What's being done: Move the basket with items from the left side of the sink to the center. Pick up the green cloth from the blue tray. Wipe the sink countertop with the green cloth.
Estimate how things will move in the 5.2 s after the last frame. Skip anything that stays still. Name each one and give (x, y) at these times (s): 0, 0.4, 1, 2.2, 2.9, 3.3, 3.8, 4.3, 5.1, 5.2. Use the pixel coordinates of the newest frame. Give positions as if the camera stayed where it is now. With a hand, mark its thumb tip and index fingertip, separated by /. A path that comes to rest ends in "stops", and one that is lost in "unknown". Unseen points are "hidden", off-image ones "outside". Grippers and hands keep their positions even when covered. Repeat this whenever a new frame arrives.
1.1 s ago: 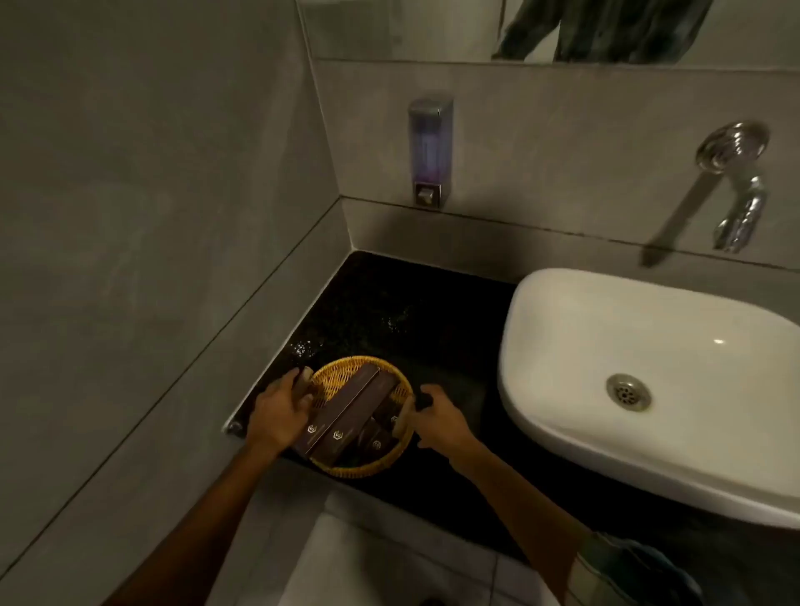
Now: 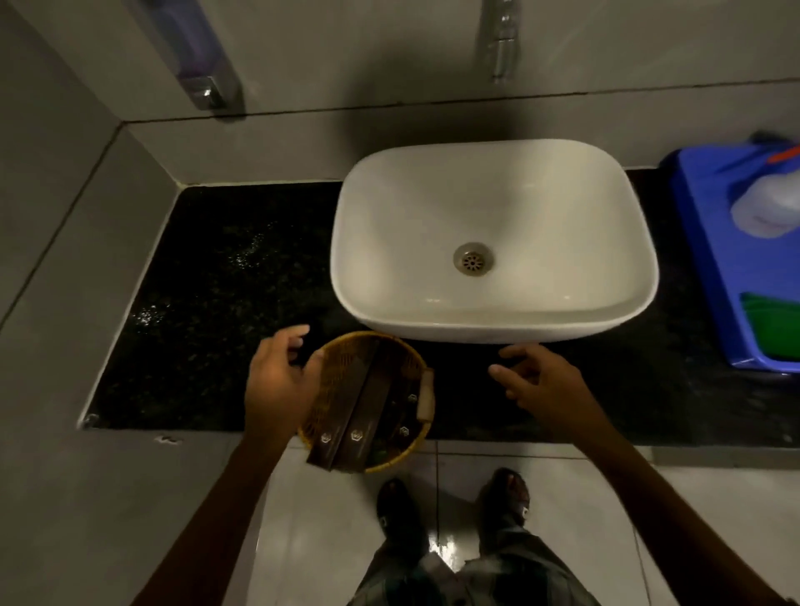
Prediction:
folded green cloth: (774, 326) (774, 326) outside (208, 330) (207, 274) (283, 244) (136, 353) (267, 274) (266, 261) (266, 261)
left hand: (334, 349)/(321, 326) (718, 287)/(726, 275) (776, 329)/(779, 292) (173, 361)/(156, 342) (174, 365)/(159, 348) (176, 365)/(158, 350) (138, 407)/(120, 394) (164, 349)/(152, 335) (165, 344)/(155, 334) (192, 343)/(192, 335)
right hand: (503, 368)/(510, 354) outside outside (198, 336)/(205, 299) (193, 298)/(197, 270) (267, 260)/(274, 236) (146, 384)/(134, 363) (250, 287)/(259, 259) (245, 316)/(247, 286) (306, 341)/(304, 326)

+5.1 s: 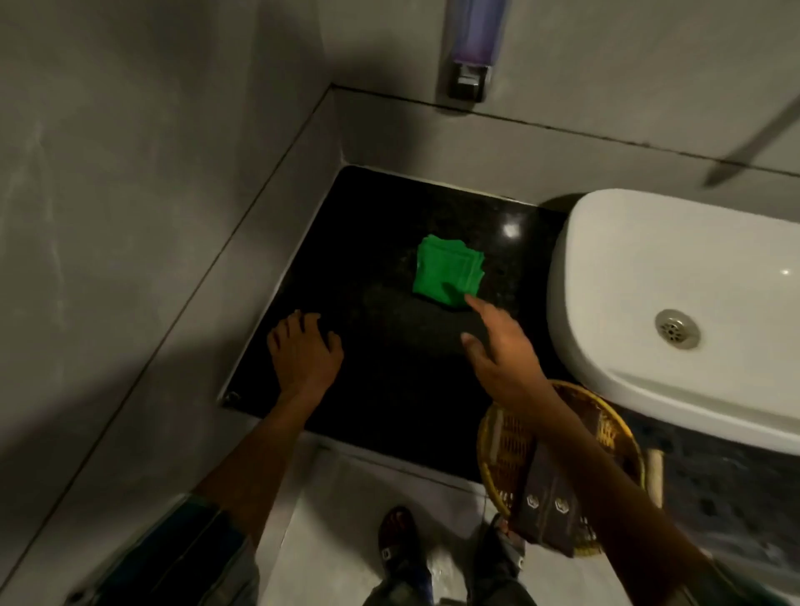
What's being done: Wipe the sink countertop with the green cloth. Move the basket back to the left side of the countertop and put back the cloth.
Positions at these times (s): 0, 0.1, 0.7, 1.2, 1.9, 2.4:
round wicker basket with dark items: (559, 467) (559, 467) (484, 428) (432, 369) stops
folded green cloth: (448, 270) (448, 270) (448, 270) (448, 270) (469, 262) outside
left hand: (329, 334)/(314, 319) (373, 345)/(366, 334) (433, 385)/(420, 365) (378, 305)/(359, 290) (479, 249)/(465, 249) outside
right hand: (465, 338)/(467, 303) (550, 390)/(548, 371) (558, 447)/(571, 436) (492, 339)/(509, 345) (477, 277)/(487, 278) outside

